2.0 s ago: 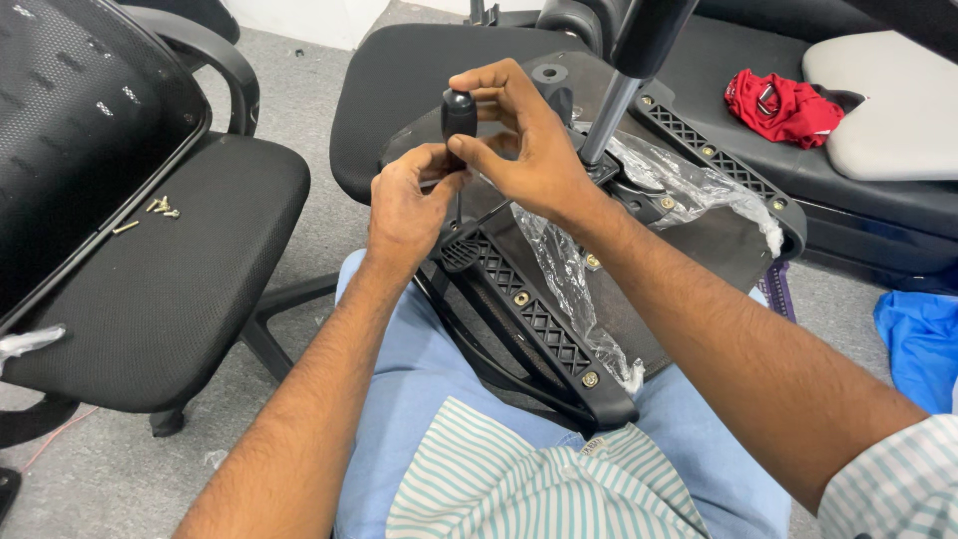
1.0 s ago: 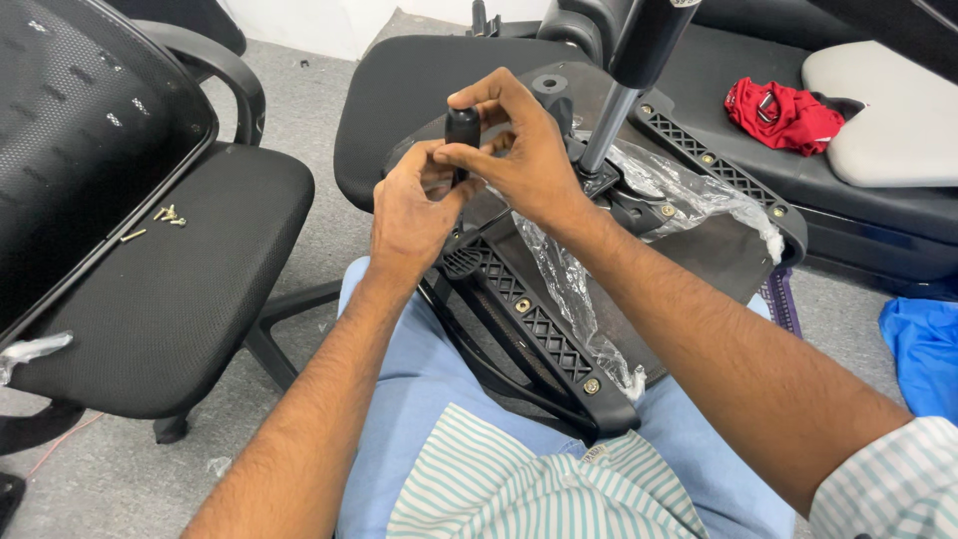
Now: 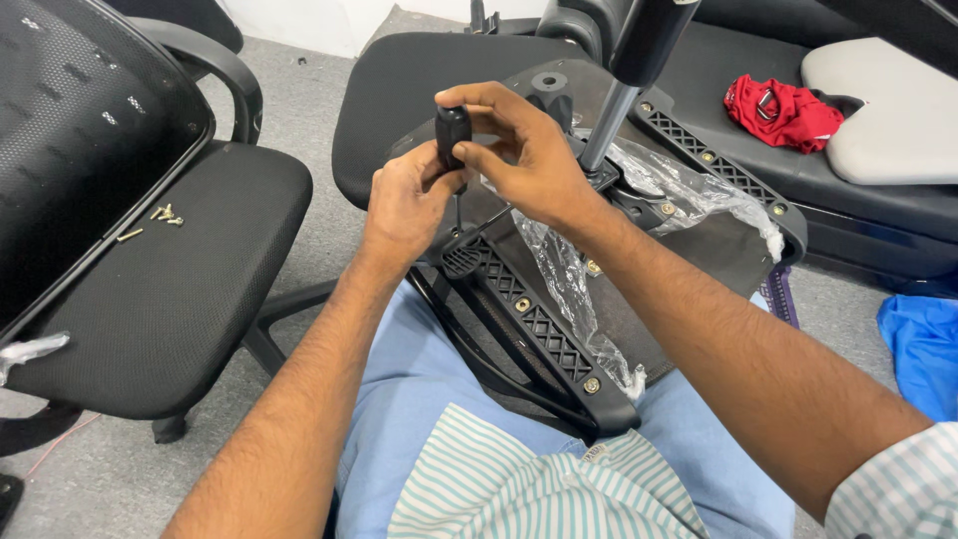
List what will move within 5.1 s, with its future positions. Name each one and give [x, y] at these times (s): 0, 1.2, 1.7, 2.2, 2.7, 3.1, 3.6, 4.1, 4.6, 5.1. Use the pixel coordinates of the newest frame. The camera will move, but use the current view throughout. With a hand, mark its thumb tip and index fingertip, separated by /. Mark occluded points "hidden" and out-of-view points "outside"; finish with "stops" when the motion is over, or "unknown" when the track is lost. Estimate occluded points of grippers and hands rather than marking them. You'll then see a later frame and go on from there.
right hand: [458, 154]/[446, 100] [462, 146]/[467, 91] [453, 141]/[469, 100] [457, 148]/[459, 100] [459, 140]/[460, 95] [453, 134]/[474, 105] [442, 142]/[466, 103] [447, 147]/[471, 104] [453, 146]/[470, 100] [459, 149]/[473, 101]

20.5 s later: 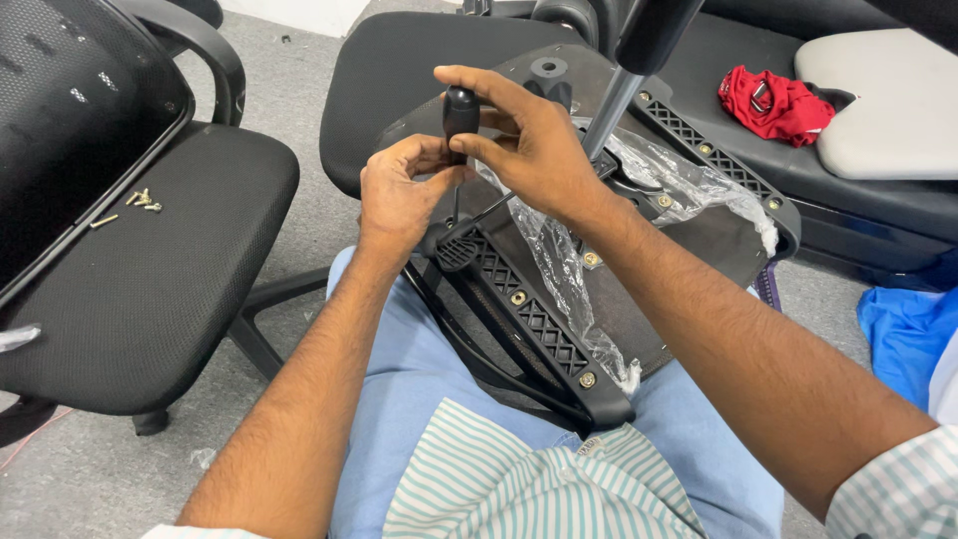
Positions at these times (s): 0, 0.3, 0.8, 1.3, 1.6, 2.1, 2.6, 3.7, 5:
left hand: [469, 171]/[461, 154] [467, 171]/[453, 160] [463, 179]/[455, 156] [432, 234]/[436, 252] [442, 228]/[457, 242] [446, 226]/[456, 243] [445, 225]/[457, 236] [447, 221]/[462, 239] [448, 220]/[464, 241]
right hand: [454, 144]/[442, 75] [449, 143]/[431, 75] [446, 147]/[432, 84] [442, 148]/[425, 86] [440, 145]/[420, 84] [444, 145]/[424, 85] [437, 151]/[438, 90] [442, 156]/[454, 104] [447, 143]/[470, 94]

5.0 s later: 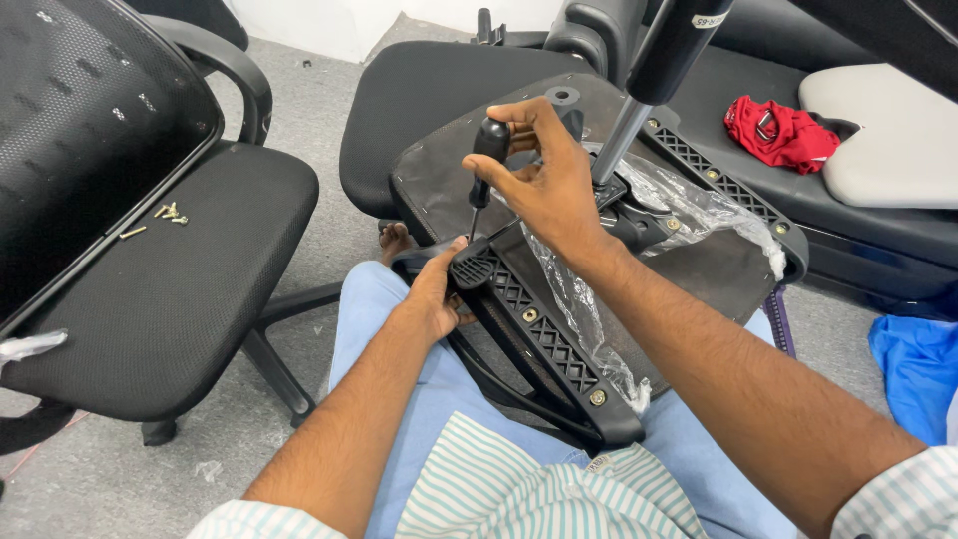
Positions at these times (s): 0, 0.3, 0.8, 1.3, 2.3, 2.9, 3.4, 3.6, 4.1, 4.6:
right hand: [469, 163]/[492, 117] [478, 180]/[488, 107] [475, 172]/[502, 113] [484, 173]/[498, 101] [475, 169]/[488, 111] [479, 167]/[483, 104] [478, 177]/[477, 114] [477, 178]/[478, 114] [481, 175]/[482, 111] [461, 182]/[480, 124]

